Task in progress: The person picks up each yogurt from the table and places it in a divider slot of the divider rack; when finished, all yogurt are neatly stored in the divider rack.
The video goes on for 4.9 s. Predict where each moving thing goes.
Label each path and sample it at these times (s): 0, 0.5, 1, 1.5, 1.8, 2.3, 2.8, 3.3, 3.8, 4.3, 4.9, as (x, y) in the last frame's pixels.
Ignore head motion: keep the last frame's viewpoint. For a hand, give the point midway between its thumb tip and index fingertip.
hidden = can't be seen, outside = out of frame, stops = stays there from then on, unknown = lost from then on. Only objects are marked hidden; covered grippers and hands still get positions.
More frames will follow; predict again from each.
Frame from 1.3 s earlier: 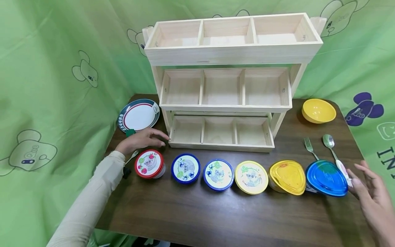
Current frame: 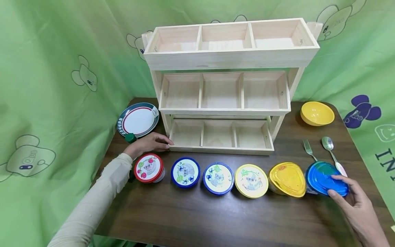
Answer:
yogurt cup with blue triangular lid: (326, 179) (345, 143) (306, 122) (288, 96) (279, 91) (270, 91) (267, 91) stops
right hand: (335, 180) (356, 148) (317, 131) (299, 106) (289, 97) (279, 95) (274, 92) (292, 81) (353, 89) (387, 124) (355, 164)

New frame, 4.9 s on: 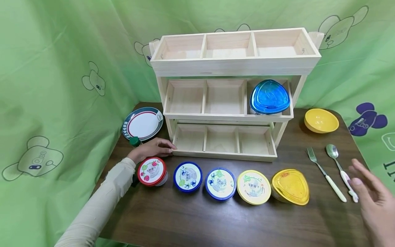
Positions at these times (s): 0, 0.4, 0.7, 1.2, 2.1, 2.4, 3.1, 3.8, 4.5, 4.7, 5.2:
yogurt cup with yellow triangular lid: (290, 187) (290, 187) (290, 187) (291, 186) (304, 178) (323, 156) (285, 145) (242, 132) (225, 111) (222, 104) (222, 97)
right hand: (360, 172) (335, 184) (321, 185) (304, 187) (319, 178) (339, 159) (299, 149) (254, 136) (236, 113) (233, 107) (231, 97)

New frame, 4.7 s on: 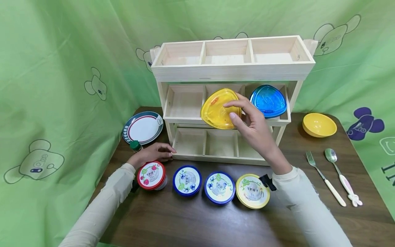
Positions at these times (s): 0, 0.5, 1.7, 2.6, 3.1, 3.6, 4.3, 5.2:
round yogurt cup with yellow rim: (252, 191) (252, 191) (252, 191) (252, 191) (252, 191) (252, 191) (253, 191) (257, 182)
right hand: (231, 110) (229, 101) (234, 102) (322, 124) (323, 144) (306, 166) (265, 186) (267, 182)

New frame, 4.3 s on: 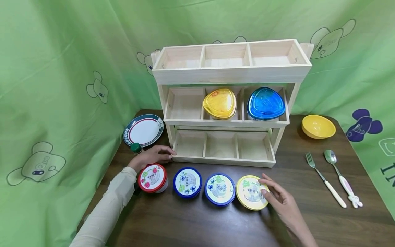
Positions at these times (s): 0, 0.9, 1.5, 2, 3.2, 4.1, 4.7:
round yogurt cup with yellow rim: (252, 192) (257, 183) (269, 150) (239, 149) (173, 119) (177, 102) (182, 104)
right hand: (264, 187) (266, 183) (282, 150) (251, 148) (183, 118) (183, 104) (182, 110)

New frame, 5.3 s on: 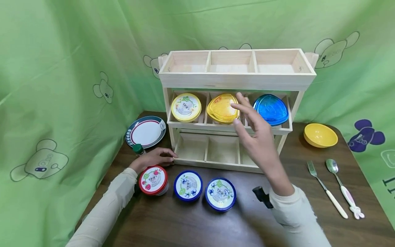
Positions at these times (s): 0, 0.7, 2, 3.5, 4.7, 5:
round yogurt cup with blue rim: (220, 194) (220, 194) (221, 193) (256, 174) (255, 149) (255, 148)
right hand: (235, 112) (269, 155) (228, 193) (267, 171) (270, 149) (276, 150)

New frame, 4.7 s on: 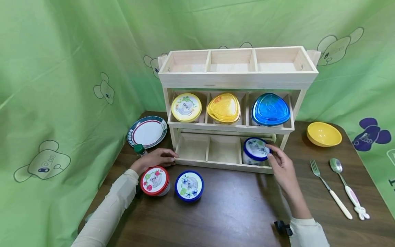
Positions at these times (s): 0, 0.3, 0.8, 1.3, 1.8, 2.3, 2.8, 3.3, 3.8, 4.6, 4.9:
round yogurt cup with blue rim: (189, 186) (189, 186) (189, 186) (189, 186) (189, 186) (189, 186) (190, 189) (225, 191) (228, 174) (221, 148) (220, 148)
right hand: (272, 149) (278, 150) (296, 168) (263, 185) (221, 179) (198, 184) (196, 189) (233, 190) (237, 174) (230, 146) (230, 147)

